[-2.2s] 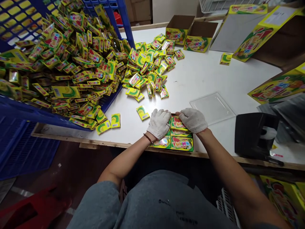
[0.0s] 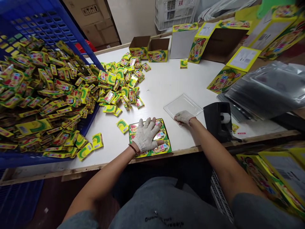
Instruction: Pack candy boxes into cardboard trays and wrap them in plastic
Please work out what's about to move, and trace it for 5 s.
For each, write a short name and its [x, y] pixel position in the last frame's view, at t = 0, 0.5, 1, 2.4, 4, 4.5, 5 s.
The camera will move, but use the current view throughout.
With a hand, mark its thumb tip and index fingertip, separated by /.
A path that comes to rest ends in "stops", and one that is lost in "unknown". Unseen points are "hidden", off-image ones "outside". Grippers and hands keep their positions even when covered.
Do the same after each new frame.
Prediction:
clear plastic cover: [183, 108] [183, 108] [183, 108] [150, 140] [151, 136] [152, 136] [149, 137]
left hand: [163, 142]/[161, 125] [164, 142]/[161, 125] [164, 142]/[161, 125] [165, 131]/[167, 123] [168, 138]/[166, 124] [170, 140]/[167, 125] [171, 143]/[168, 127]

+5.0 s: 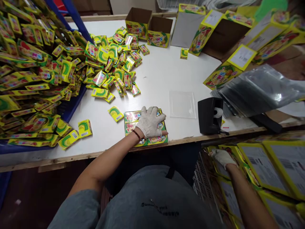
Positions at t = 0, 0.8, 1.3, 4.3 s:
filled tray of candy boxes: [145, 127] [146, 127] [145, 127] [164, 117]
clear plastic cover: [145, 126] [146, 126] [145, 126] [164, 117]
left hand: [166, 132]/[164, 116] [161, 121]/[164, 115] [157, 123]/[161, 114] [152, 139]/[153, 140]

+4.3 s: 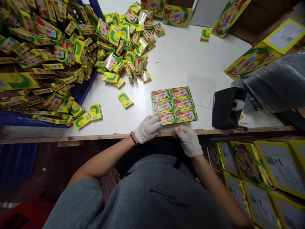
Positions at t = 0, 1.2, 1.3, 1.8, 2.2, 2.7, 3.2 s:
filled tray of candy boxes: [173, 106] [169, 100] [169, 100] [168, 101] [168, 97] [172, 91] [173, 91]
clear plastic cover: [173, 106] [169, 100] [169, 100] [167, 100] [168, 96] [171, 90] [172, 91]
left hand: [159, 127]/[160, 128] [154, 99]/[152, 91] [153, 107]/[151, 104] [158, 122]/[158, 121] [157, 117]/[159, 118] [162, 112]/[164, 114] [164, 115]/[166, 116]

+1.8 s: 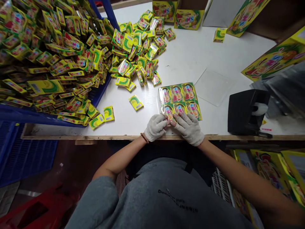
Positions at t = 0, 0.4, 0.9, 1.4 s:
filled tray of candy boxes: [180, 103] [180, 99] [184, 93] [186, 94]
clear plastic cover: [179, 102] [179, 98] [183, 92] [185, 93]
left hand: [169, 124]/[169, 123] [167, 119]/[170, 121] [173, 114]/[175, 117] [175, 117]/[177, 118]
right hand: [177, 127]/[169, 124] [267, 126]/[264, 123] [268, 132]/[271, 138] unknown

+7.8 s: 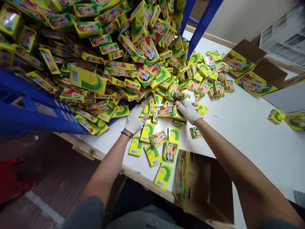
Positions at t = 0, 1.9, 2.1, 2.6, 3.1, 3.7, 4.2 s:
open cardboard tray: [205, 184] [205, 184] [205, 184] [205, 184] [205, 184] [205, 177] [202, 173]
yellow-green candy box: hidden [187, 189] [194, 204] stops
yellow-green candy box: hidden [173, 174] [207, 183] [208, 174] hidden hidden [186, 169]
yellow-green candy box: hidden hidden hidden hidden [177, 154] [194, 161] [190, 158]
left hand: [149, 115]/[147, 108] [175, 176]/[176, 171] [205, 192]/[191, 188] [190, 168]/[181, 158] [172, 152]/[168, 151] [220, 216]/[201, 195] [181, 154]/[176, 144]
right hand: [174, 103]/[174, 101] [188, 185]/[186, 183] [215, 192]/[204, 180] [208, 175]/[200, 166] unknown

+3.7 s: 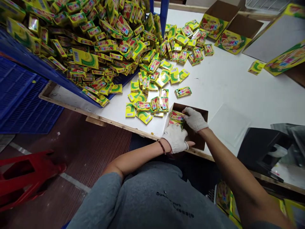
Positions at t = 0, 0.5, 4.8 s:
left hand: [193, 142]/[182, 136] [163, 109]/[158, 103] [194, 144]/[177, 138]
right hand: [184, 115]/[181, 114] [180, 118]/[177, 116] [194, 113]/[190, 112]

